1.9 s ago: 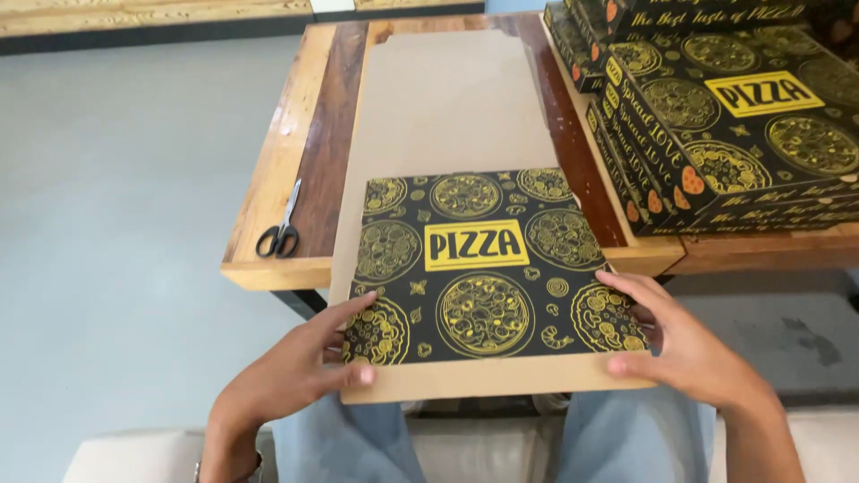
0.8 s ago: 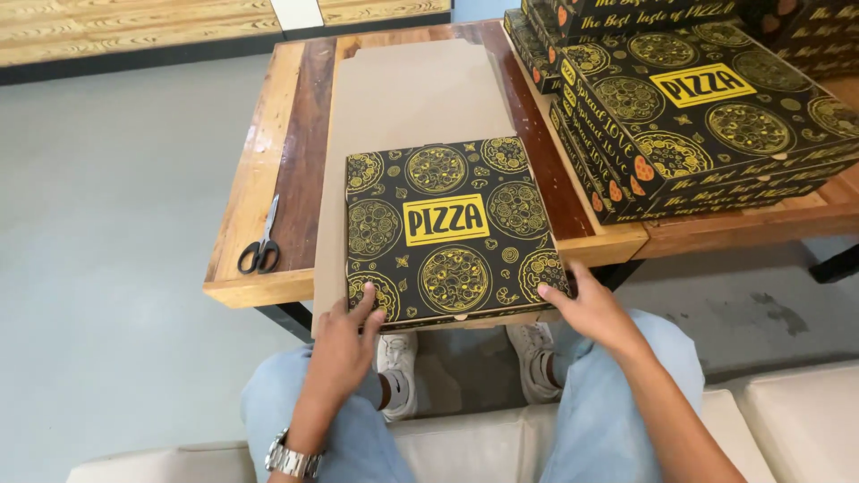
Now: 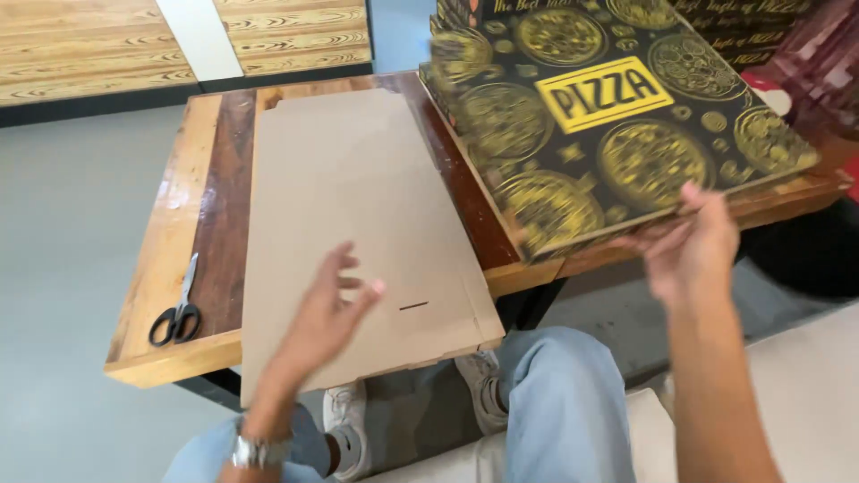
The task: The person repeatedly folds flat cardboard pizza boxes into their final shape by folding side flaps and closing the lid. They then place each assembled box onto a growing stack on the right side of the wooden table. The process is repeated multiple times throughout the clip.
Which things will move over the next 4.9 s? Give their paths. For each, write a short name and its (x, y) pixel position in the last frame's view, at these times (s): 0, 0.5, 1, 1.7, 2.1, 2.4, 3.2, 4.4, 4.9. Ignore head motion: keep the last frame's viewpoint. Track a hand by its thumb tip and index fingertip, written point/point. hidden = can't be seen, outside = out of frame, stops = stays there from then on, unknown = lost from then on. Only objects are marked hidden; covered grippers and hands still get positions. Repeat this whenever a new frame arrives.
black and yellow cardboard pizza box: (611, 107) (610, 118) (565, 123) stops
left hand: (378, 285)/(353, 244) (285, 279)/(249, 284) (279, 288)/(248, 290) (261, 275)/(254, 284) (272, 293)/(265, 288) (277, 308)/(276, 287) (295, 354)/(290, 359) (311, 329)/(286, 313) (369, 338)/(343, 333)
right hand: (682, 194)/(668, 186) (638, 149)/(697, 147) (464, 242)/(468, 233) (464, 228)/(475, 219) (463, 255)/(466, 241) (456, 266)/(457, 257) (461, 303)/(467, 312) (447, 293)/(433, 278) (391, 339)/(403, 322)

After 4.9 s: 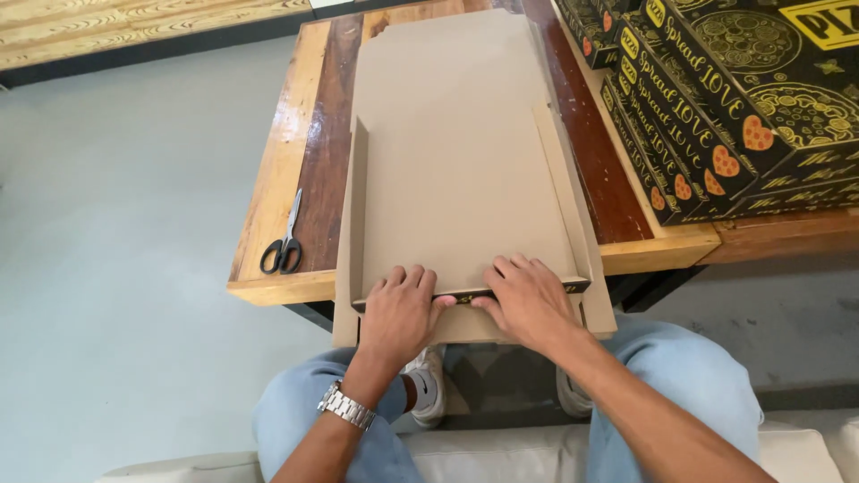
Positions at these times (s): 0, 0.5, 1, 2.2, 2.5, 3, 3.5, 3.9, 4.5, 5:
black and yellow cardboard pizza box: (456, 168) (463, 196) (464, 208) (469, 190) (464, 175) (461, 172) (464, 175) (462, 181) stops
left hand: (455, 302)/(428, 291) (477, 371)/(444, 361) (364, 211)/(352, 186) (370, 178)/(361, 167) (363, 161)/(352, 137) (319, 111)/(297, 85) (358, 148)/(342, 159) (382, 179)/(356, 161) (356, 176)/(351, 174) (370, 190)/(363, 180)
right hand: (479, 307)/(494, 290) (502, 377)/(532, 358) (557, 180)/(560, 152) (551, 151)/(563, 129) (565, 134)/(569, 109) (586, 70)/(604, 62) (560, 121)/(573, 112) (542, 156)/(554, 126) (564, 141)/(563, 135) (568, 158)/(567, 138)

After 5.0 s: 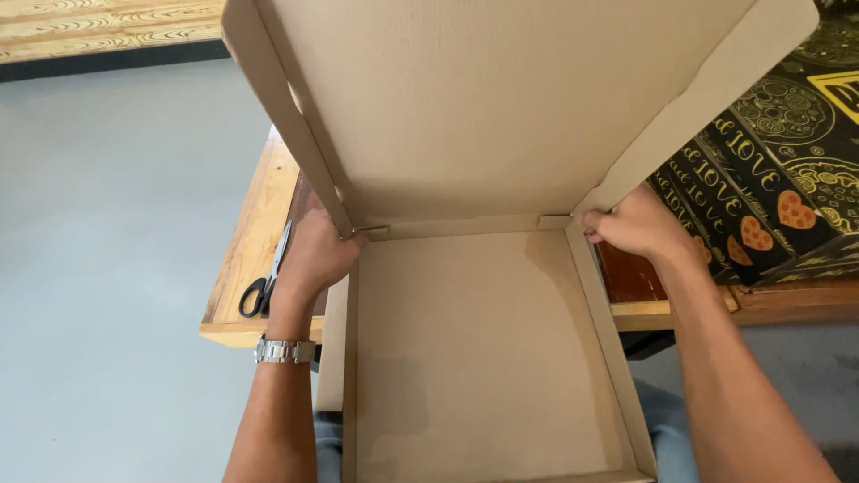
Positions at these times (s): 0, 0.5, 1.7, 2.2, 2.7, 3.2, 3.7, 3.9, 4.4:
black and yellow cardboard pizza box: (476, 235) (478, 235) (484, 355) (479, 321) (474, 274) (470, 270) (551, 241) (827, 135) outside
black and yellow cardboard pizza box: (331, 362) (331, 362) (331, 362) (331, 362) (331, 362) (331, 362) (331, 362) (331, 362) (458, 228)
left hand: (368, 238)/(360, 224) (348, 227)/(349, 226) outside/(367, 417) outside/(367, 386) (389, 384)/(371, 322) (405, 366)/(349, 333) (448, 402)/(453, 378) (537, 364)/(514, 273) (363, 265)/(338, 261)
right hand: (588, 217)/(585, 192) (593, 212)/(588, 184) outside/(625, 396) outside/(621, 363) (582, 375)/(592, 315) (592, 352)/(620, 316) (638, 429)/(668, 385) outside outside

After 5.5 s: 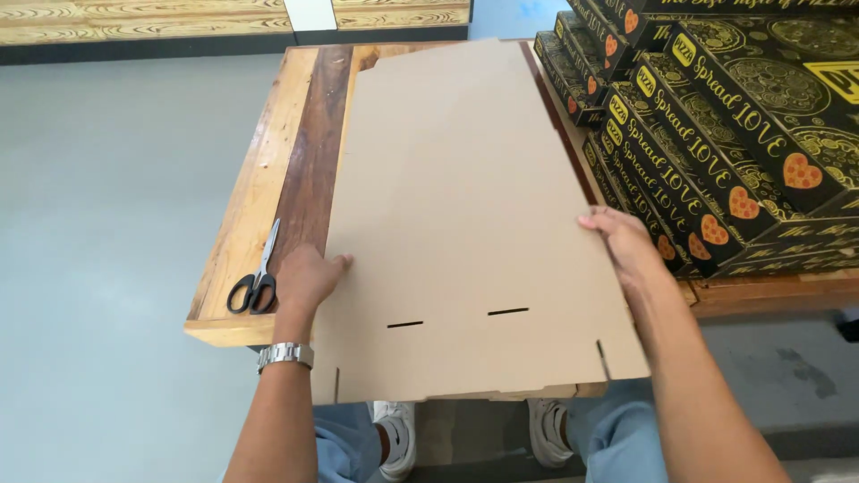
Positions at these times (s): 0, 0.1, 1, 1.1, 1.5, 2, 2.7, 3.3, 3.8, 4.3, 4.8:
black and yellow cardboard pizza box: (463, 221) (469, 221) (452, 234) (454, 233) (460, 244) (458, 239) (465, 235) (455, 215) (456, 217) (459, 241) (454, 240)
left hand: (348, 258)/(322, 268) (350, 261)/(324, 276) (360, 274)/(365, 281) (341, 285)/(340, 256) (312, 364)/(320, 343) (364, 337)/(361, 341) (375, 382)/(368, 335) (387, 325)/(381, 295) (450, 369)/(421, 363) (409, 283)/(398, 269) (348, 220)/(355, 202)
right hand: (582, 224)/(580, 215) (592, 216)/(588, 208) (545, 283)/(544, 263) (559, 274)/(545, 256) (588, 348)/(580, 345) (550, 367)/(557, 342) (564, 376)/(558, 347) (517, 336)/(502, 327) (484, 367)/(502, 365) (534, 245)/(528, 236) (542, 206)/(538, 192)

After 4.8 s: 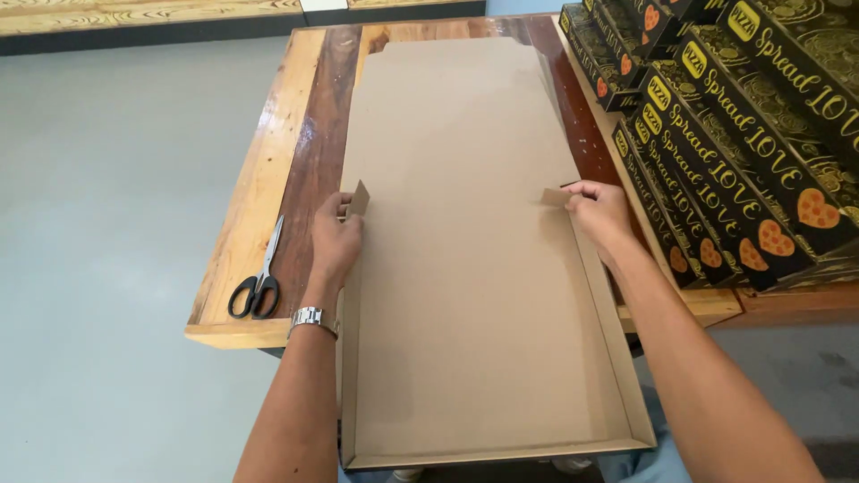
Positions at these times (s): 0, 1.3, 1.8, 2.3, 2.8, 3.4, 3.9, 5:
black and yellow cardboard pizza box: (470, 241) (481, 217) (483, 214) (480, 217) (474, 218) (484, 247) (498, 362) (487, 299)
left hand: (354, 220)/(362, 200) (352, 200)/(344, 184) (370, 209)/(360, 179) (338, 149)/(316, 148) (373, 209)/(353, 187) (359, 260)/(362, 243) (370, 379)/(375, 342) (396, 425)/(378, 360)
right hand: (568, 204)/(563, 188) (584, 190)/(591, 164) (582, 192)/(588, 172) (613, 135)/(633, 152) (563, 203)/(594, 178) (604, 239)/(605, 223) (622, 379)/(626, 304) (604, 422)/(628, 354)

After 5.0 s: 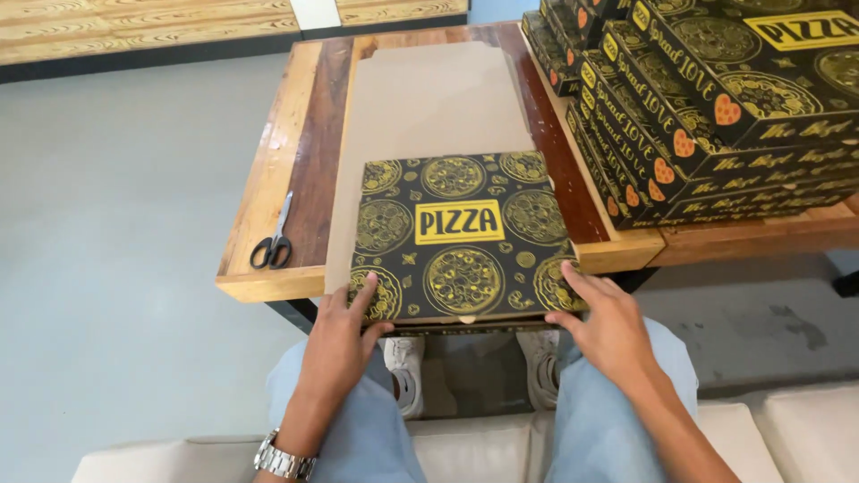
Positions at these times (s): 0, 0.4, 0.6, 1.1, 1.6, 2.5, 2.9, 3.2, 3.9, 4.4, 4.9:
black and yellow cardboard pizza box: (460, 239) (454, 233) (458, 237) (573, 173) (853, 34) (707, 30) stops
black and yellow cardboard pizza box: (436, 110) (436, 110) (436, 110) (436, 110) (432, 185) (430, 181) (443, 188) (444, 196) (447, 199) (440, 199) (443, 185)
left hand: (390, 324)/(374, 274) (404, 314)/(375, 279) (385, 293)/(356, 291) (476, 312)/(479, 310) (372, 241)/(340, 230) (346, 223)/(327, 223) (354, 232)/(341, 231) (365, 241)/(360, 224) (371, 298)/(365, 301) (406, 381)/(380, 285) (396, 313)/(390, 287)
right hand: (549, 316)/(565, 263) (549, 293)/(548, 254) (555, 278)/(579, 263) (651, 278)/(705, 259) outside (534, 214)/(557, 212) (548, 224)/(557, 215) (531, 240)/(538, 231) (546, 289)/(551, 274) (538, 375)/(541, 282) (544, 289)/(542, 296)

